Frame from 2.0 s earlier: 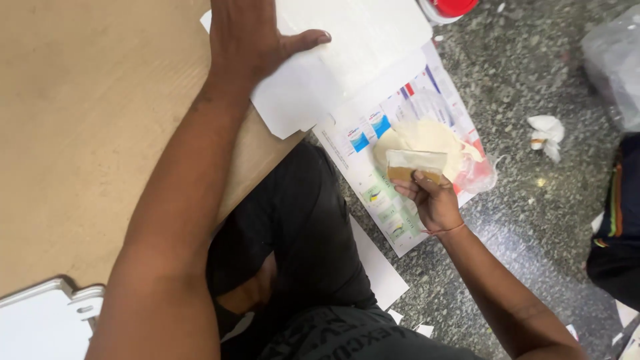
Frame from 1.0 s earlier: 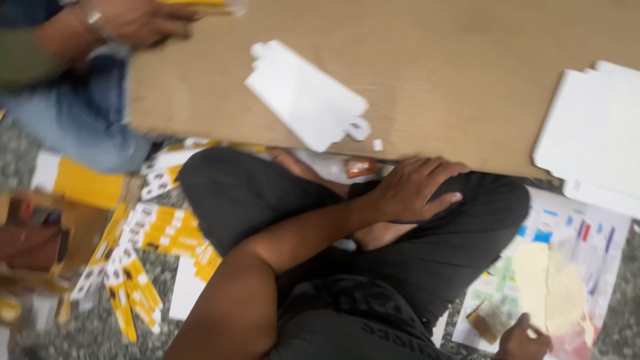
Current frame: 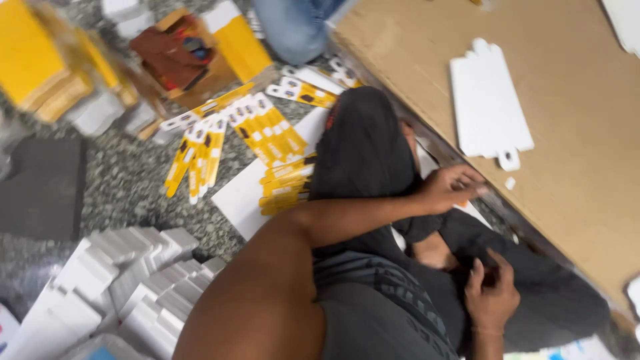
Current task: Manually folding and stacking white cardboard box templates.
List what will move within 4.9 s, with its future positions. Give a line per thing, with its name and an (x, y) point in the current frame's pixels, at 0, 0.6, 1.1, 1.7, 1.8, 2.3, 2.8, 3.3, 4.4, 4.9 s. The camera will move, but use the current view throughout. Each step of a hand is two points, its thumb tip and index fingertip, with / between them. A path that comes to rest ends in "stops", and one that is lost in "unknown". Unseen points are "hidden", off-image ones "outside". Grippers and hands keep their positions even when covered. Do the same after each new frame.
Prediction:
batch of flat white box templates: (625, 22) (625, 22) (625, 22) (625, 22) (625, 22) (625, 22) (625, 22) (625, 22) (625, 22) (639, 251)
left hand: (476, 190)/(477, 179) (448, 175)/(456, 171) (485, 190)/(476, 183) (508, 171)/(500, 170) (505, 167)/(500, 166) (495, 209)/(506, 204) (455, 219)/(459, 222) (479, 199)/(482, 210) outside outside
right hand: (475, 256)/(489, 249) (469, 219)/(475, 209) (475, 230)/(483, 223) (498, 220)/(506, 210) (498, 220)/(507, 210) (528, 216)/(522, 189) (509, 218)/(513, 201) (511, 214)/(524, 200) outside outside

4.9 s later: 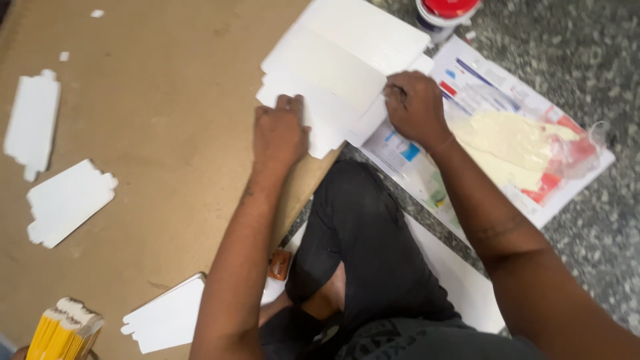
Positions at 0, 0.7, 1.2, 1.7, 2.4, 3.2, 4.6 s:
batch of flat white box templates: (325, 85) (276, 109) (255, 237) (234, 252) (233, 253) (232, 253) (252, 253)
left hand: (307, 128)/(296, 95) (218, 163)/(190, 146) (217, 294)/(219, 275) (206, 316)/(203, 299) (209, 320)/(198, 296) (213, 311)/(204, 284) (230, 325)/(222, 284)
right hand: (389, 92)/(390, 89) (319, 133)/(337, 99) (280, 239)/(268, 209) (253, 266)/(242, 226) (244, 261)/(236, 234) (232, 272)/(223, 239) (257, 238)/(247, 216)

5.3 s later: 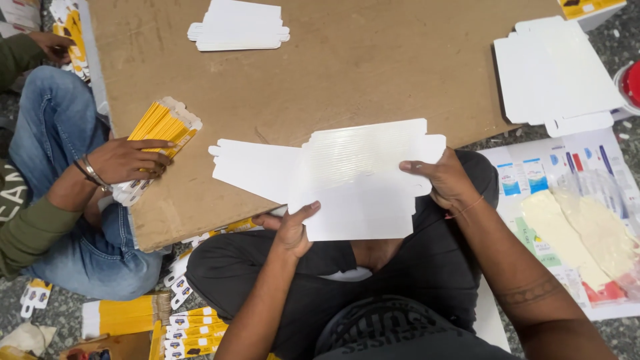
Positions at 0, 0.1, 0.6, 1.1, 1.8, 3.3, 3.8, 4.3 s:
batch of flat white box templates: (362, 180) (364, 182) (365, 180) (245, 137) (187, 76) (187, 62) stops
batch of flat white box templates: (555, 75) (555, 75) (555, 75) (555, 75) (555, 75) (555, 75) (576, 91) (570, 98)
left hand: (317, 205)/(321, 187) (319, 207)/(321, 189) (316, 205)/(315, 187) (232, 179)/(226, 169) (193, 90)/(191, 100) (391, 116)/(390, 110) (395, 119)/(394, 117) (394, 121)/(395, 119)
right hand: (402, 165)/(404, 145) (402, 166)/(404, 146) (412, 151)/(407, 147) (456, 182)/(470, 172) (454, 192)/(468, 183) (531, 172)/(524, 170) (533, 143)/(528, 146) (519, 136)/(530, 147)

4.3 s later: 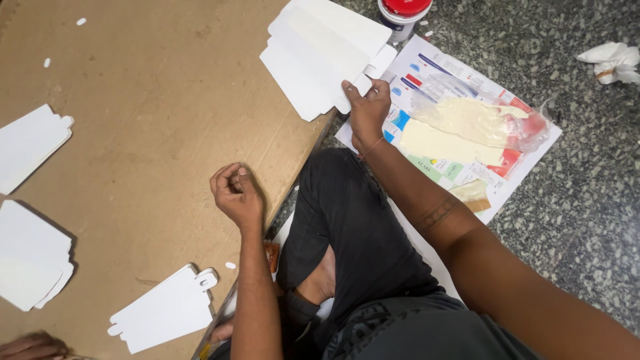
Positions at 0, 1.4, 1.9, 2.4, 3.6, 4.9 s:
batch of flat white box templates: (322, 58) (242, 305) (246, 310) (252, 314) (200, 296) (78, 274)
left hand: (241, 169)/(241, 166) (255, 318)/(244, 304) (256, 330)/(244, 305) (252, 334)/(247, 307) (206, 330)/(200, 323) (107, 246)/(110, 236)
right hand: (346, 82)/(363, 81) (294, 278)/(284, 259) (297, 290)/(285, 270) (296, 287)/(284, 267) (294, 231)/(290, 192) (314, 206)/(312, 189)

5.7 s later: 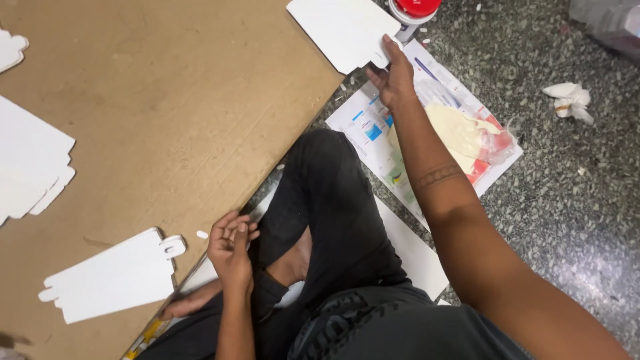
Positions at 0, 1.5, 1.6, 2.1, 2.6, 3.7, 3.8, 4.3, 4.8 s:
batch of flat white box templates: (345, 28) (182, 248) (185, 254) (195, 239) (189, 255) outside outside outside (84, 313)
stack of folded white boxes with hang tabs: (112, 276) (112, 276) (112, 276) (112, 276) (112, 276) (112, 276) (112, 276) (154, 211) (263, 104)
left hand: (244, 222)/(238, 211) (210, 237)/(205, 226) (208, 243)/(204, 226) (204, 244)/(198, 227) (205, 244)/(198, 230) (151, 334)/(136, 328) (134, 357)/(115, 356) outside (156, 295)/(146, 283)
right hand: (389, 38)/(385, 38) (278, 200)/(273, 184) (279, 204)/(270, 187) (277, 211)/(272, 193) (279, 214)/(272, 192) (164, 242)/(144, 214) (150, 253)/(117, 217) (193, 232)/(187, 178) (249, 171)/(251, 155)

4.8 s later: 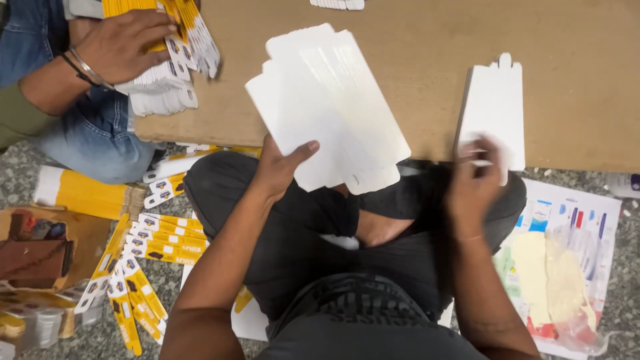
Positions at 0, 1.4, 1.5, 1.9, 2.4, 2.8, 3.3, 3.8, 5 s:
batch of flat white box templates: (328, 108) (347, 105) (338, 99) (344, 106) (334, 82) (328, 74) (329, 77) stops
stack of folded white boxes with hang tabs: (493, 115) (493, 115) (493, 115) (493, 115) (493, 115) (493, 115) (493, 115) (493, 115) (429, 167)
left hand: (314, 144)/(308, 128) (337, 148)/(329, 103) (336, 148)/(328, 102) (336, 148)/(328, 102) (317, 127)/(311, 94) (299, 122)/(292, 93) (285, 117)/(281, 89) (381, 147)/(387, 138) (420, 175)/(415, 157)
right hand: (461, 152)/(472, 144) (369, 150)/(381, 149) (366, 150)/(380, 148) (373, 146)/(387, 142) (356, 123)/(364, 118) (355, 117)/(375, 113) (370, 110)/(377, 120) (455, 158)/(460, 151) (425, 197)/(421, 189)

